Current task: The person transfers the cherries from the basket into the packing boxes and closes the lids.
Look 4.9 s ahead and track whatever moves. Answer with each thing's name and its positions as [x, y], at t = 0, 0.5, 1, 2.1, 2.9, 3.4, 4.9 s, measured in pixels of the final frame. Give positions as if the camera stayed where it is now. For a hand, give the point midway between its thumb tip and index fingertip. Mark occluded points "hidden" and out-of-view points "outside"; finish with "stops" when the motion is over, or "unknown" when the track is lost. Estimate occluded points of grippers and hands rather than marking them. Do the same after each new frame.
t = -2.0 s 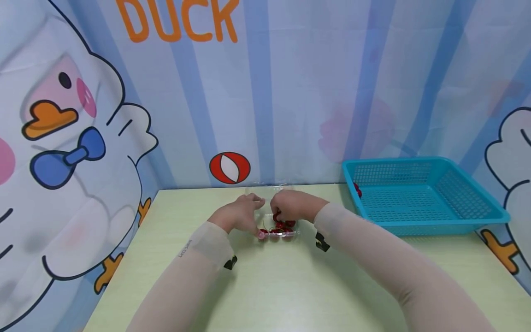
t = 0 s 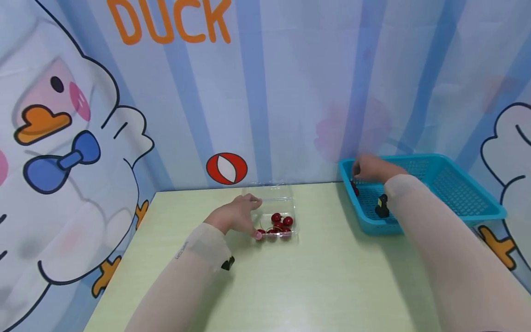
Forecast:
red cherry: [357, 192] hidden hidden [346, 151] [271, 213] [267, 225] [268, 225]
right hand: [345, 178] [342, 188] [344, 191] [335, 160] [270, 211] [268, 220] [343, 176]

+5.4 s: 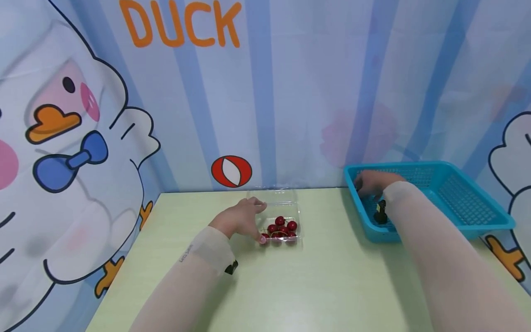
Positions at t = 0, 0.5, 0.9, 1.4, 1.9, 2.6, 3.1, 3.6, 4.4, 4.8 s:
red cherry: hidden hidden [354, 165] [295, 203] [271, 219] stops
left hand: [266, 218] [266, 218] [267, 218] [267, 217] [266, 218] [251, 198] [248, 205] [251, 206] [249, 188] [251, 197]
right hand: [346, 190] [348, 192] [341, 174] [291, 203] [270, 217] [297, 192] [296, 199] [294, 200] [295, 197] [299, 195]

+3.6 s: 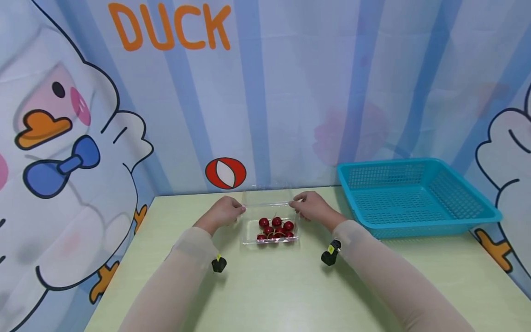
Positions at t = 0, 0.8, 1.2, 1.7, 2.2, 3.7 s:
clear plastic clamshell box: [270, 223] [271, 217] [273, 217] [270, 215] [270, 214] [267, 211]
left hand: [246, 207] [243, 188] [246, 197] [244, 200] [246, 207] [245, 205]

